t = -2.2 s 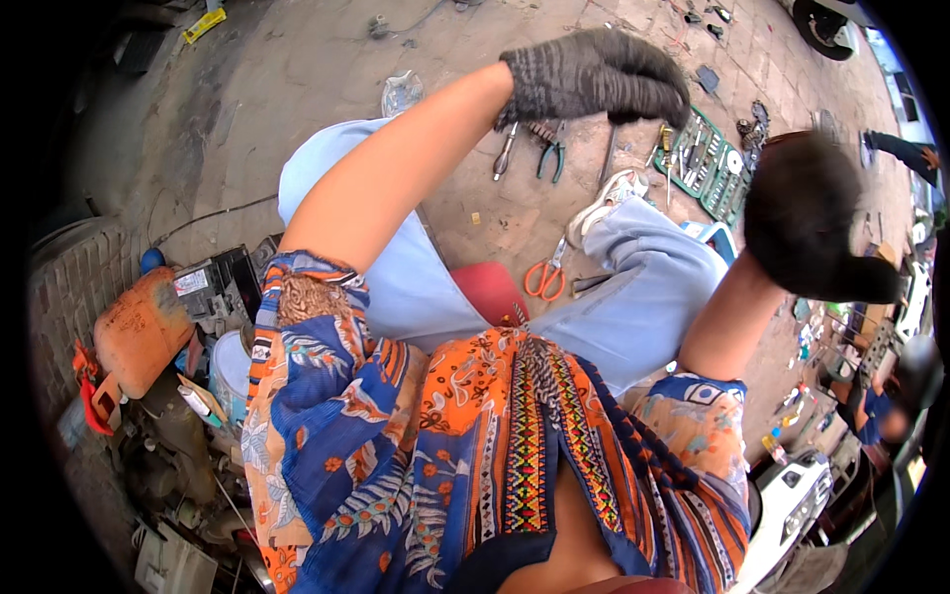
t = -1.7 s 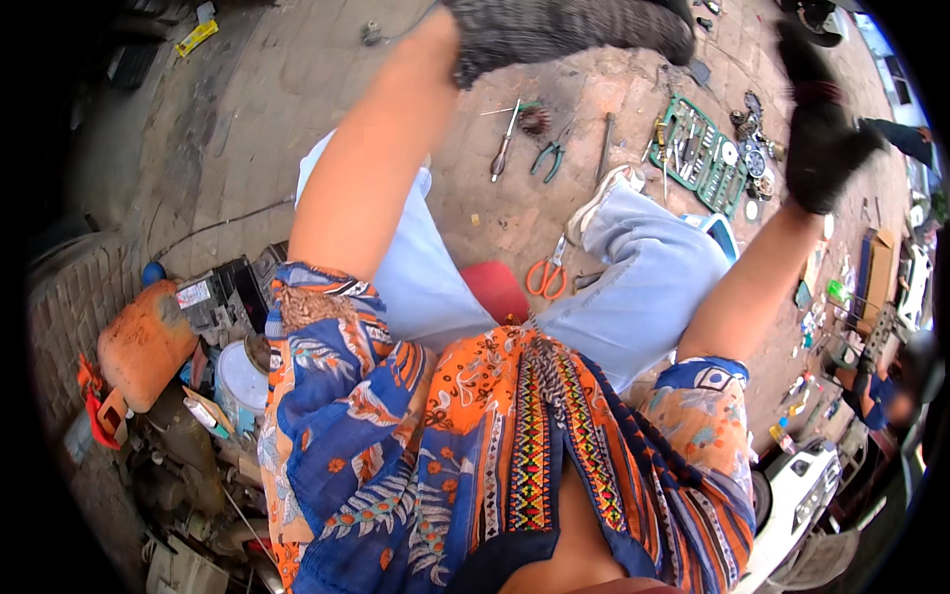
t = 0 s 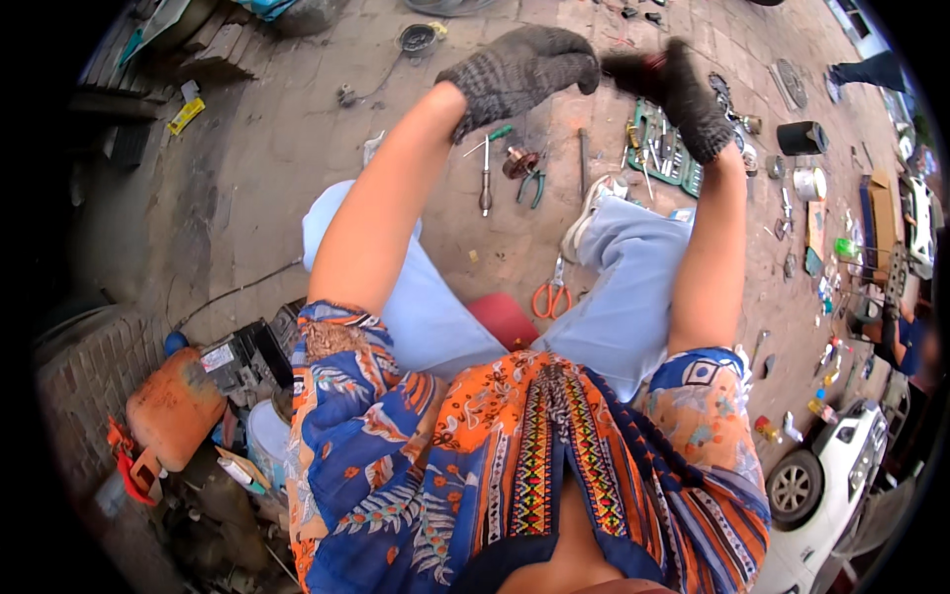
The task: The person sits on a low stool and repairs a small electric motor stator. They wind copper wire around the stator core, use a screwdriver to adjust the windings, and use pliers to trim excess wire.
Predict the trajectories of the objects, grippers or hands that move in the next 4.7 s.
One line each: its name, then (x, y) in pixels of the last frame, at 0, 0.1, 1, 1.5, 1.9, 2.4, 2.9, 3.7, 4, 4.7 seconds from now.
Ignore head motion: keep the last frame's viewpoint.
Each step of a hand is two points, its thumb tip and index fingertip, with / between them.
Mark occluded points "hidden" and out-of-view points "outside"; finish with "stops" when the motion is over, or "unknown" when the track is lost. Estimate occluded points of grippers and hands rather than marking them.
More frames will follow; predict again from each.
coil of copper wire: (655, 64) (608, 110) (767, 81) (808, 75) (767, 55) (714, 37) (604, 74) (606, 85) (684, 24) (609, 44)
left hand: (594, 83)/(589, 88) (591, 89)/(587, 78) (562, 66)/(552, 81) outside unknown
right hand: (711, 55)/(643, 45) (637, 67)/(588, 111) (847, 114)/(764, 20) (872, 123)/(832, 28) unknown

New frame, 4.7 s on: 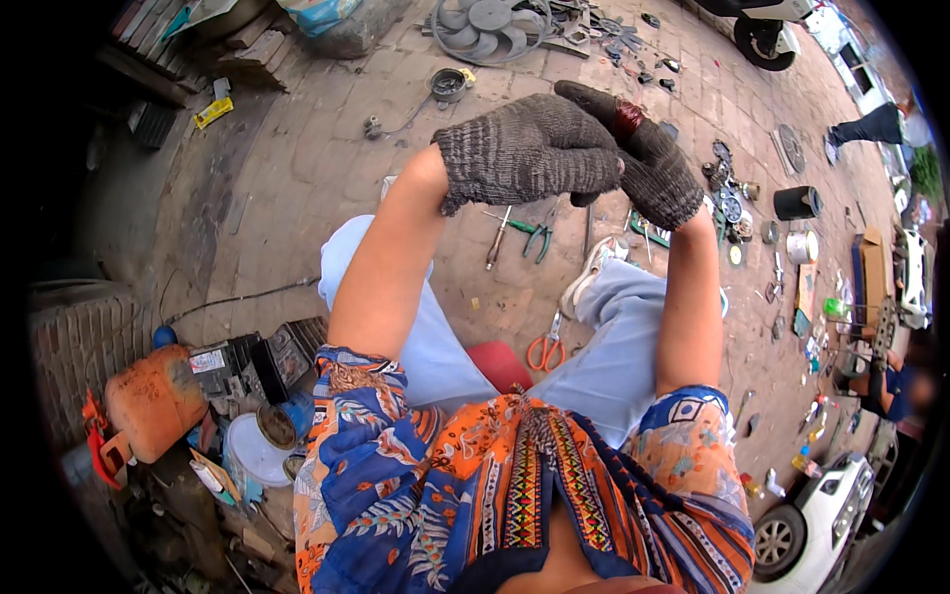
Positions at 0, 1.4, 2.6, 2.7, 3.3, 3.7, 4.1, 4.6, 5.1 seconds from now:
coil of copper wire: (626, 120) (591, 160) (681, 94) (678, 93) (593, 137) (586, 143) stops
left hand: (614, 169)/(603, 169) (605, 107)/(607, 98) (566, 119)/(561, 132) (566, 108)/(559, 116) (576, 81)/(570, 91) (591, 95)/(587, 103) (599, 109)/(592, 114) (593, 90)/(592, 91) (606, 101)/(598, 110)
right hand: (592, 154)/(573, 101) (573, 197)/(526, 164) (646, 92)/(645, 50) (639, 91)/(636, 49) (632, 84)/(543, 104) (633, 85)/(543, 104) (638, 85)/(551, 102) (636, 83)/(545, 111) (625, 89)/(543, 113)

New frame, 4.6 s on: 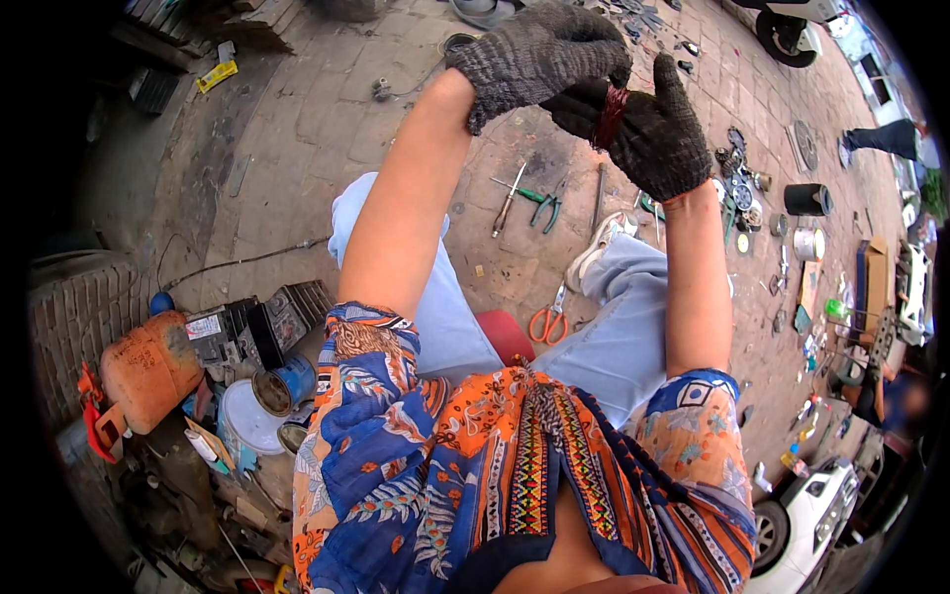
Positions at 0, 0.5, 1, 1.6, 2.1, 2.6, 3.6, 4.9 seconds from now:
motor armature with copper windings: (523, 178) (523, 178) (523, 178) (523, 178) (523, 178) (523, 178) (523, 178) (597, 170)
coil of copper wire: (610, 116) (609, 121) (607, 114) (698, 92) (708, 57) (619, 123) (639, 143) (609, 83)
left hand: (628, 58)/(623, 60) (640, 70)/(628, 80) (625, 61)/(614, 65) (621, 113)/(616, 129) (603, 72)/(590, 75) (611, 99)/(606, 97) (609, 106)/(609, 114) (585, 185)/(589, 164)
right hand: (666, 59)/(571, 77) (656, 63)/(567, 80) (587, 140)/(546, 107) (709, 101)/(685, 31) (666, 51)/(670, 14) (657, 63)/(574, 95) (663, 109)/(608, 132) (636, 70)/(549, 44)

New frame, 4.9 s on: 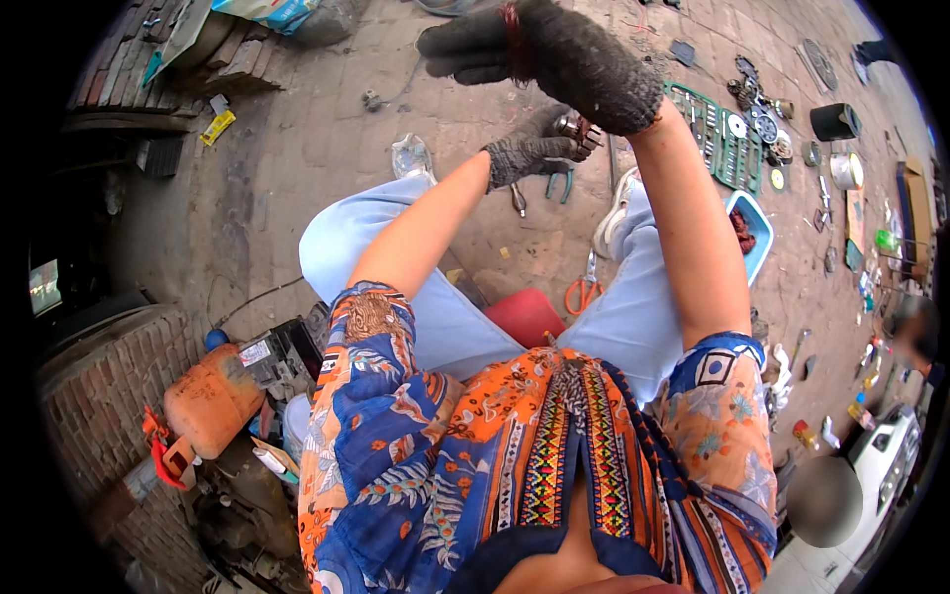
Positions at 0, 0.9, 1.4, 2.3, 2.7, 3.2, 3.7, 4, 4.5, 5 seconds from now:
motor armature with copper windings: (579, 131) (520, 49) (493, 34) (526, 42) (517, 22) outside (526, 11) (501, 87) (487, 105) (467, 110)
coil of copper wire: (514, 40) (662, 29) (618, 51) (650, 10) (660, 3) (630, 10) outside (660, 7) (620, 39) (568, 106)
left hand: (577, 149)/(582, 125) (534, 78)/(512, 15) (517, 58)/(488, 6) (544, 64)/(519, 14) (554, 55)/outside (540, 28)/outside (533, 58)/outside (494, 27)/(551, 26) (514, 65)/(532, 49) (514, 62)/(522, 54)
right hand: (523, 16)/(444, 24) (611, 53)/(620, 29) (576, 76)/(574, 61) (599, 8)/(576, 9) (610, 3)/(585, 3) (577, 21)/(559, 23) outside (621, 16)/(575, 22) (568, 68)/(552, 54) (548, 144)/(552, 133)

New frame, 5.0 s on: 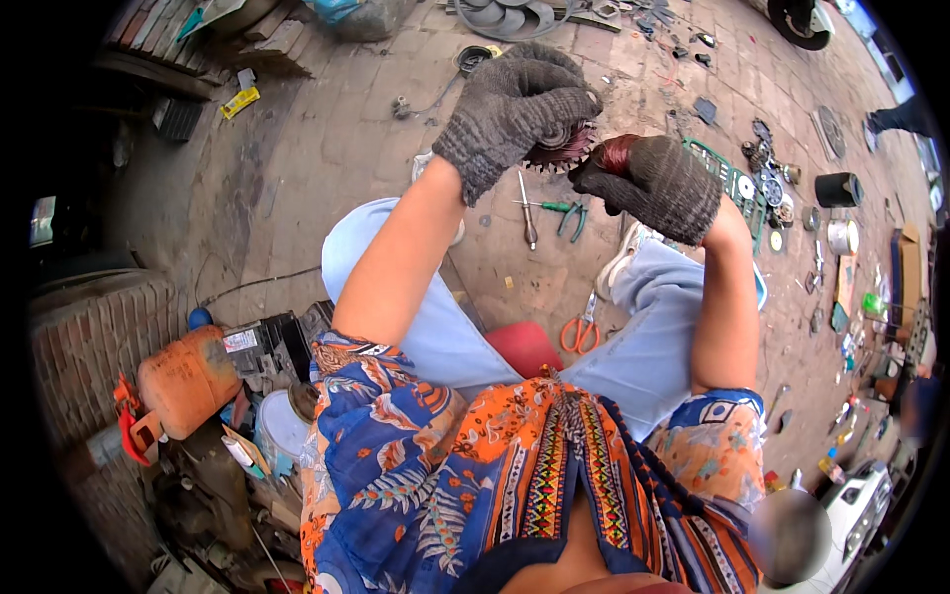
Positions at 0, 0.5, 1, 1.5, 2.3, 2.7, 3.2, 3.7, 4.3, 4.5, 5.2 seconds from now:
motor armature with copper windings: (563, 146) (561, 204) (565, 173) hidden hidden hidden hidden (560, 131) (571, 96) (587, 92) (626, 89)
coil of copper wire: (616, 154) (616, 214) (667, 218) (705, 161) (658, 143) (690, 168) (695, 177) (686, 150) (674, 119) (685, 119) hidden
left hand: (584, 107)/(589, 100) (602, 184)/(602, 173) (605, 143)/(606, 138) (630, 177)/(662, 151) (630, 166)/(624, 132) (629, 170)/(627, 153) (620, 154)/(635, 121) (545, 77)/(581, 91) (541, 70)/(559, 55) (557, 85)/(561, 47) (639, 151)/(591, 15)
right hand: (594, 186)/(596, 176) (594, 256)/(604, 241) (643, 247)/(632, 224) (751, 141)/(687, 153) (690, 137)/(671, 211) (694, 212)/(664, 188) (721, 199)/(679, 167) (721, 105)/(671, 151) (626, 114)/(619, 92) (642, 112)/(629, 100) (660, 152)/(637, 100)

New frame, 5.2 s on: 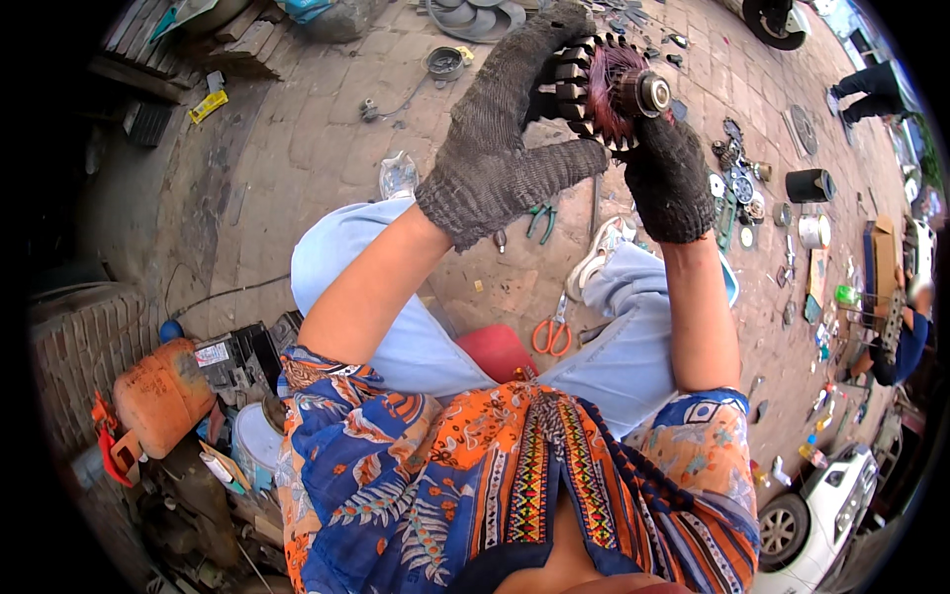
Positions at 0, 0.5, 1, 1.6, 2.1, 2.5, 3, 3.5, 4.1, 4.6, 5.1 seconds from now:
motor armature with copper windings: (609, 92) (614, 92) (610, 93) (614, 96) (542, 204) (510, 402) (585, 486) (582, 396) (529, 325) (531, 324) (408, 121)
coil of copper wire: hidden hidden hidden hidden hidden (600, 349) hidden hidden hidden (615, 311) (597, 205)
left hand: (620, 156)/(576, 16) (611, 162)/(582, 20) (610, 170)/(583, 27) (611, 172)/(589, 33) (545, 294)/(511, 173) (542, 455)/(472, 338) (576, 510)/(581, 462) (569, 469)/(591, 314) (554, 401)/(522, 266) (552, 399)/(512, 245) (350, 121)/(402, 77)
right hand: (636, 154)/(615, 102) (636, 135)/(622, 85) (610, 146)/(603, 87) (635, 146)/(614, 97) (611, 252)/(593, 202) (553, 370)/(538, 344) (608, 434)/(598, 380) (600, 357)/(586, 316) (546, 358)/(547, 313) (564, 343)/(563, 296) (612, 186)/(598, 185)

